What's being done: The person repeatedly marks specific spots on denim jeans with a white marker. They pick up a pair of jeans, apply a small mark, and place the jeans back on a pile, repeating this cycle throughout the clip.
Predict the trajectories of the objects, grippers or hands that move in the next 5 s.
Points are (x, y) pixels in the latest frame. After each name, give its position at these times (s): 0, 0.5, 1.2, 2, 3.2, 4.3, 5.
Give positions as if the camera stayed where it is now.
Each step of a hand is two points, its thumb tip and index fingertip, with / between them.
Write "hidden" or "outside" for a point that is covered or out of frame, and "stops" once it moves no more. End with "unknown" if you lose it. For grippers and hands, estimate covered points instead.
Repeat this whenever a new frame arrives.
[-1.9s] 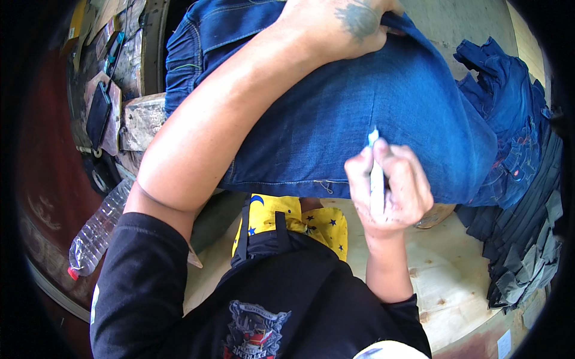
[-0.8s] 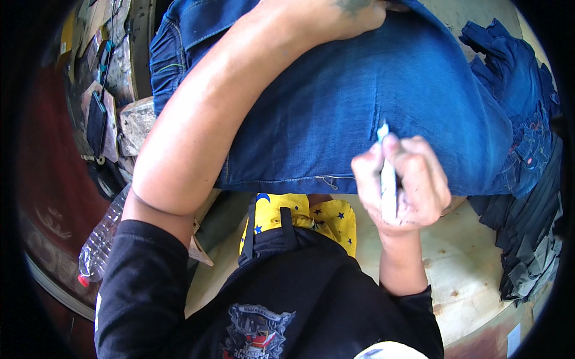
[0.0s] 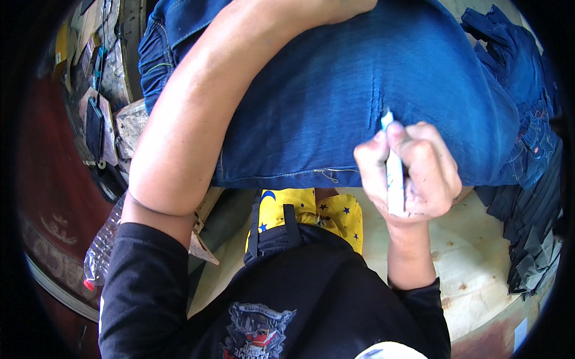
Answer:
white pen-shaped marking tool: (394, 165) (404, 165) (459, 164) (413, 163) (457, 173) (469, 263) (428, 279)
blue denim jeans: (332, 101) (336, 100) (324, 108) (338, 119) (362, 144) (387, 202) (369, 172)
left hand: outside outside (387, 6)/outside (309, 130)/(305, 121) (370, 174)/(366, 182) (354, 229)/(380, 182) (320, 270)/(393, 198)
right hand: (385, 126)/(394, 129) (398, 129)/(404, 130) (472, 125)/(449, 125) (415, 144)/(414, 146) (424, 166)/(428, 177) (517, 254)/(478, 238) (439, 287)/(442, 270)

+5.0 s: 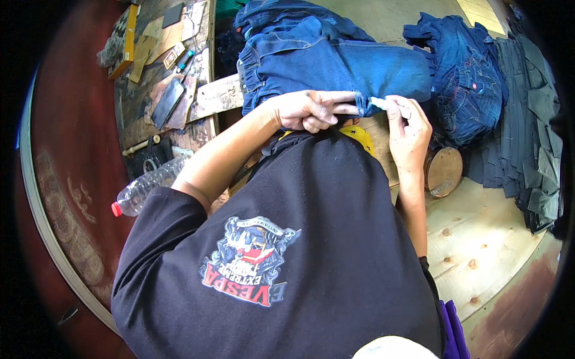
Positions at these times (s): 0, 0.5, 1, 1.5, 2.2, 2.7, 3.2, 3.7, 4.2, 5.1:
white pen-shaped marking tool: (385, 105) (383, 110) (388, 108) (380, 116) (440, 73) (424, 65) (403, 55) (376, 44) (372, 103) (376, 91)
blue denim jeans: (334, 70) (336, 72) (334, 72) (335, 71) (349, 80) (420, 99) (324, 82) (320, 74) (334, 78) (341, 71)
left hand: (331, 122)/(357, 98) (327, 123)/(358, 94) (327, 122)/(357, 91) (327, 121)/(356, 91) (265, 60)/(237, 58) (412, 81)/(387, 69) (217, 79)/(213, 82) (268, 48)/(257, 33) (377, 59)/(367, 57) (368, 38)/(373, 34)
right hand: (390, 102)/(388, 99) (395, 104)/(394, 100) (388, 107)/(388, 104) (390, 112)/(391, 110) (434, 67)/(442, 73) (472, 144)/(474, 151) (373, 51)/(384, 48) (371, 34)/(371, 38) (367, 96)/(370, 88) (374, 82)/(375, 79)

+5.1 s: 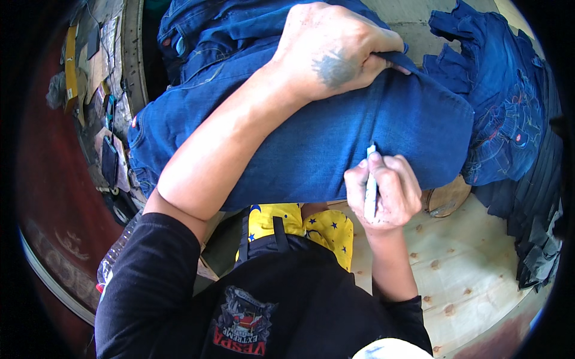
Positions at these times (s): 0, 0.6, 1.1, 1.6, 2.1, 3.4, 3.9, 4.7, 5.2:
white pen-shaped marking tool: (371, 184) (393, 126) (382, 165) (404, 199) (393, 151) (395, 152) (390, 166) (397, 166) (427, 158)
blue denim jeans: (310, 139) (308, 133) (315, 137) (315, 145) (317, 143) (321, 141) (325, 142) (327, 146) (277, 143)
left hand: (378, 63)/(391, 54) (384, 67)/(377, 57) (381, 58)/(392, 49) (381, 124)/(375, 102) (383, 76)/(382, 68) (398, 84)/(372, 77) (392, 81)/(370, 75) (394, 80)/(390, 67) (355, 132)/(358, 117)
right hand: (372, 158)/(374, 160) (385, 101)/(388, 92) (382, 139)/(383, 139) (392, 189)/(414, 172) (385, 123)/(391, 115) (389, 129)/(396, 122) (384, 138)/(390, 130) (393, 139)/(398, 144) (407, 144)/(409, 130)

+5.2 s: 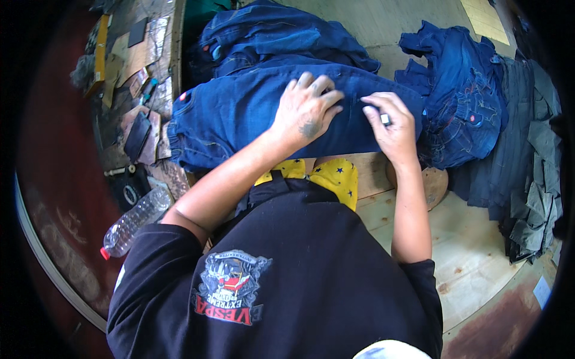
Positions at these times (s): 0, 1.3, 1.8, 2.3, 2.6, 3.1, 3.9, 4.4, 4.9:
white pen-shaped marking tool: (382, 116) (389, 117) (390, 122) (392, 126) (393, 127) (394, 124) (391, 131) (380, 125) (385, 139)
blue denim jeans: (292, 112) (299, 116) (299, 116) (300, 116) (298, 118) (295, 121) stops
left hand: (338, 105)/(339, 97) (334, 121)/(339, 127) (352, 126)/(351, 134) (342, 121)/(340, 126) (348, 124)/(345, 130) (342, 131)/(346, 137) (345, 141)/(349, 146) (343, 144)/(346, 146) (338, 134)/(342, 138)
right hand: (369, 109)/(369, 101) (370, 115)/(378, 129) (371, 119)/(379, 133) (372, 124)/(380, 137) (373, 124)/(380, 136) (373, 125)/(382, 135) (367, 138)/(367, 144) (359, 136)/(359, 137) (364, 141)/(365, 149)

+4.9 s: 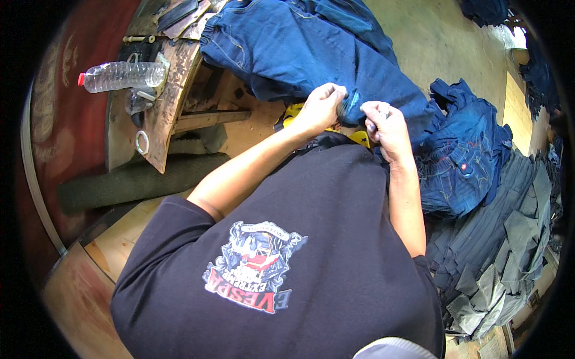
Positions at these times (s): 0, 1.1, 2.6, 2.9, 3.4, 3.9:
white pen-shaped marking tool: (385, 113) hidden (362, 86) (413, 111) (420, 111) (420, 109)
blue denim jeans: (314, 61) (324, 64) (304, 45) (309, 52) (321, 60) (317, 66)
left hand: (345, 93)/(346, 100) (311, 34)/(310, 32) (263, 0)/outside (241, 49)/(232, 41) (292, 26)/(302, 27) (245, 39)/(256, 31)
right hand: (366, 104)/(363, 113) (405, 114)/(397, 124) (353, 73)/(363, 70) (411, 99)/(421, 100) (418, 103)/(424, 102) (417, 101)/(423, 98)

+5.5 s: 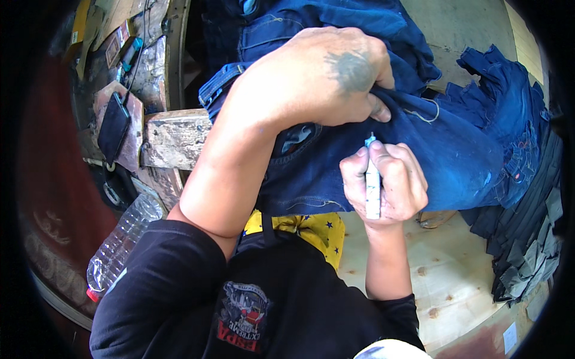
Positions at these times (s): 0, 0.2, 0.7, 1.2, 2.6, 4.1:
white pen-shaped marking tool: (372, 178) (371, 176) (372, 184) (374, 179) (378, 185) (405, 199)
left hand: (371, 113)/(372, 85) (374, 106)/(375, 83) (386, 107)/(383, 85) (387, 112)/(384, 100) (391, 110)/(382, 101) (388, 121)/(385, 84)
right hand: (370, 143)/(374, 147) (371, 145)/(374, 148) (367, 147)/(373, 153) (372, 145)/(374, 149) (376, 146)/(380, 155) (390, 170)/(410, 169)

